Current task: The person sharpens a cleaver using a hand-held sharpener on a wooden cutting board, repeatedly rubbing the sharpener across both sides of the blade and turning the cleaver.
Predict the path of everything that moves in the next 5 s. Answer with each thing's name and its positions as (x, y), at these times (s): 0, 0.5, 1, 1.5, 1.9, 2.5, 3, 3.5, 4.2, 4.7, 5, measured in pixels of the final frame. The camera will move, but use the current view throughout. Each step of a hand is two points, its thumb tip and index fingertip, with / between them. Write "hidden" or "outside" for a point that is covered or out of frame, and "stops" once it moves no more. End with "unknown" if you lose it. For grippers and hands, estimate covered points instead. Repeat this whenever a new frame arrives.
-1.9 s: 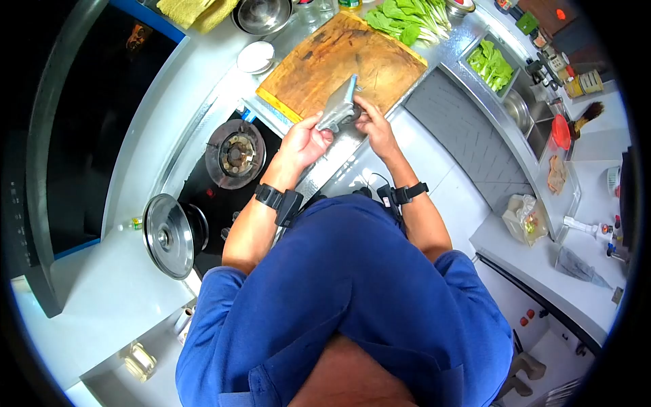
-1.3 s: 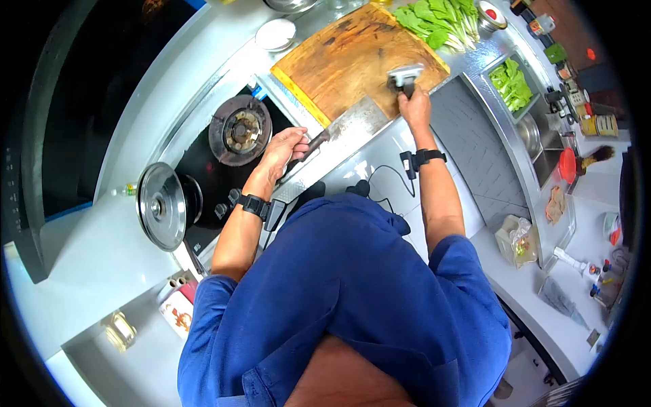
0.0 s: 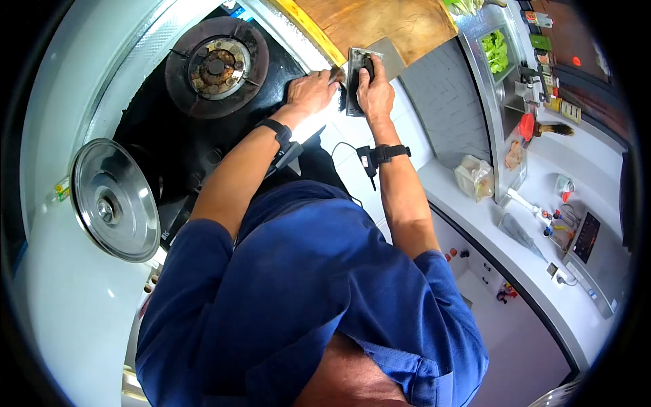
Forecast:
hand-held sharpener with black grip: (363, 80) (360, 67) (356, 95) (363, 75) (363, 76) (357, 101) (362, 89) (373, 73) (370, 72) (368, 63) (365, 67)
right hand: (363, 71)/(373, 55) (364, 56)/(372, 45) (356, 85)/(366, 70) (366, 67)/(374, 53) (368, 66)/(375, 55) (360, 94)/(368, 78) (365, 86)/(371, 74) (380, 69)/(386, 58) (378, 68)/(384, 57) (374, 56)/(388, 45) (371, 61)/(383, 49)

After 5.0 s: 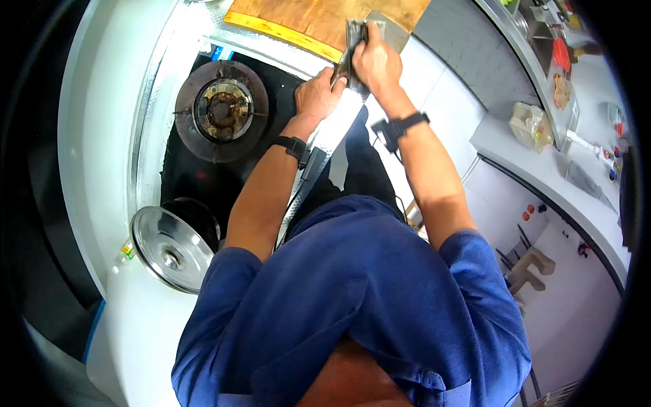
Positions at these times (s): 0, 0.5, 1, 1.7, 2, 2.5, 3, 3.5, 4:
hand-held sharpener with black grip: (361, 53) (360, 67) (370, 77) (372, 72) (359, 65) (377, 76) (356, 64) (373, 74) (364, 67)
right hand: (364, 44)/(371, 27) (361, 64)/(352, 44) (369, 74)/(356, 58) (370, 74)/(356, 55) (357, 60)/(342, 44) (370, 72)/(355, 54) (356, 61)/(338, 45) (372, 73)/(356, 56) (362, 64)/(346, 48)

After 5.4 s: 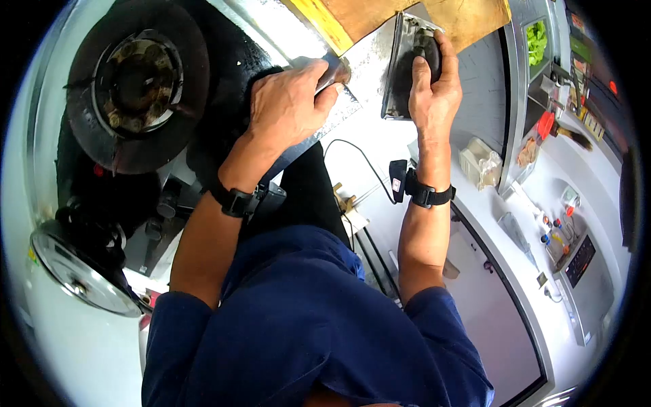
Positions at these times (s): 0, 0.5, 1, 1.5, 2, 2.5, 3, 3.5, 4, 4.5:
hand-held sharpener with black grip: (414, 64) (393, 86) (408, 60) (379, 88) (382, 86) (408, 40) (394, 61) (379, 92) (409, 55) (425, 45)
right hand: (420, 60)/(437, 36) (407, 87)/(430, 61) (421, 48)/(436, 31) (386, 83)/(396, 55) (393, 73)/(398, 47) (415, 25)/(419, 8) (398, 49)/(405, 29) (381, 83)/(387, 59) (414, 48)/(418, 31) (439, 34)/(445, 21)

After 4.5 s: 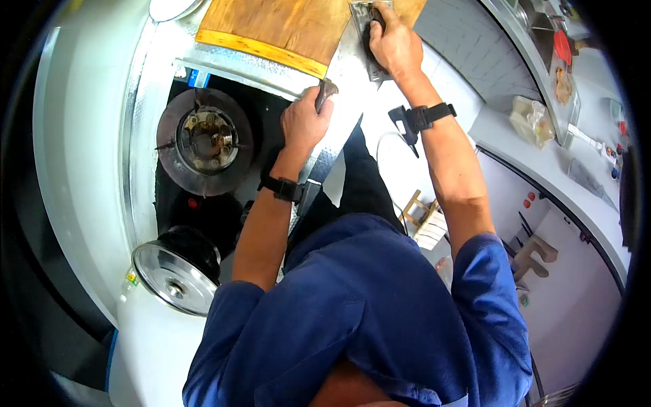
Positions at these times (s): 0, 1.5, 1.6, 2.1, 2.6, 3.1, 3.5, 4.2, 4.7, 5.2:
hand-held sharpener with black grip: (374, 39) (374, 61) (380, 44) (373, 62) (361, 83) (379, 67) (375, 60) (381, 59) (385, 66) (391, 31)
left hand: (331, 100)/(321, 91) (332, 99)/(323, 90) (332, 98)/(323, 90) (333, 99)/(322, 92) (329, 99)/(318, 90) (328, 101)/(318, 94) (325, 101)/(313, 92) (329, 99)/(311, 91) stops
right hand: (376, 25)/(376, 12) (375, 49)/(382, 30) (380, 28)/(387, 13) (371, 53)/(376, 36) (353, 91)/(353, 70) (370, 65)/(371, 46) (368, 72)/(367, 51) (374, 61)/(380, 44) (377, 66)/(385, 47) (385, 25)/(390, 11)

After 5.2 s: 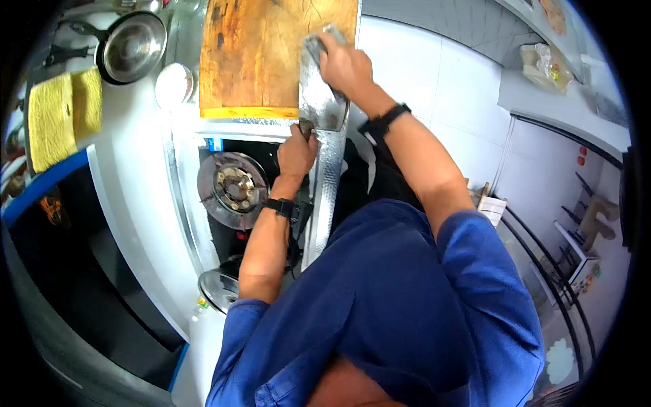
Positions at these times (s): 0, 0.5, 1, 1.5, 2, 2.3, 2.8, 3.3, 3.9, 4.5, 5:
hand-held sharpener with black grip: (330, 55) (331, 78) (325, 109) (332, 77) (334, 61) (338, 67) (336, 75) (322, 121) (331, 70) (318, 122) (330, 75)
right hand: (322, 54)/(320, 39) (324, 72)/(323, 56) (324, 107)/(316, 89) (328, 74)/(324, 60) (328, 55)/(325, 41) (331, 57)/(328, 45) (329, 68)/(327, 54) (317, 108)/(312, 93) (319, 58)/(317, 43) (316, 112)/(310, 97) (323, 65)/(320, 50)

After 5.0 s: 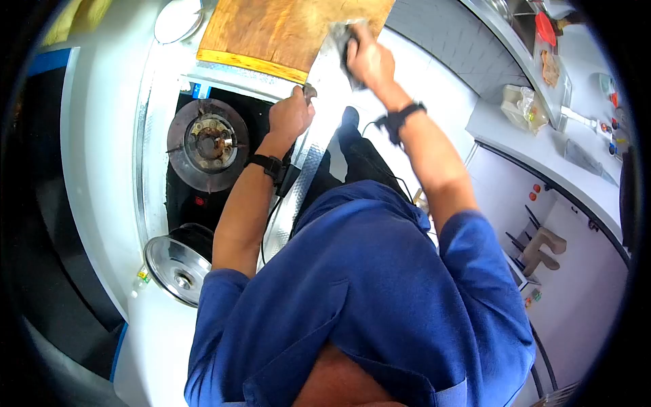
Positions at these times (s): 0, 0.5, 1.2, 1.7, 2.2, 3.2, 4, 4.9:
hand-held sharpener with black grip: (353, 52) (357, 45) (352, 55) (358, 45) (342, 80) (360, 45) (364, 42) (355, 69)
right hand: (351, 41)/(352, 28) (355, 37)/(357, 25) (349, 51)/(349, 37) (355, 38)/(356, 25) (340, 75)/(340, 57) (357, 34)/(359, 21) (362, 35)/(361, 23) (354, 65)/(351, 51)

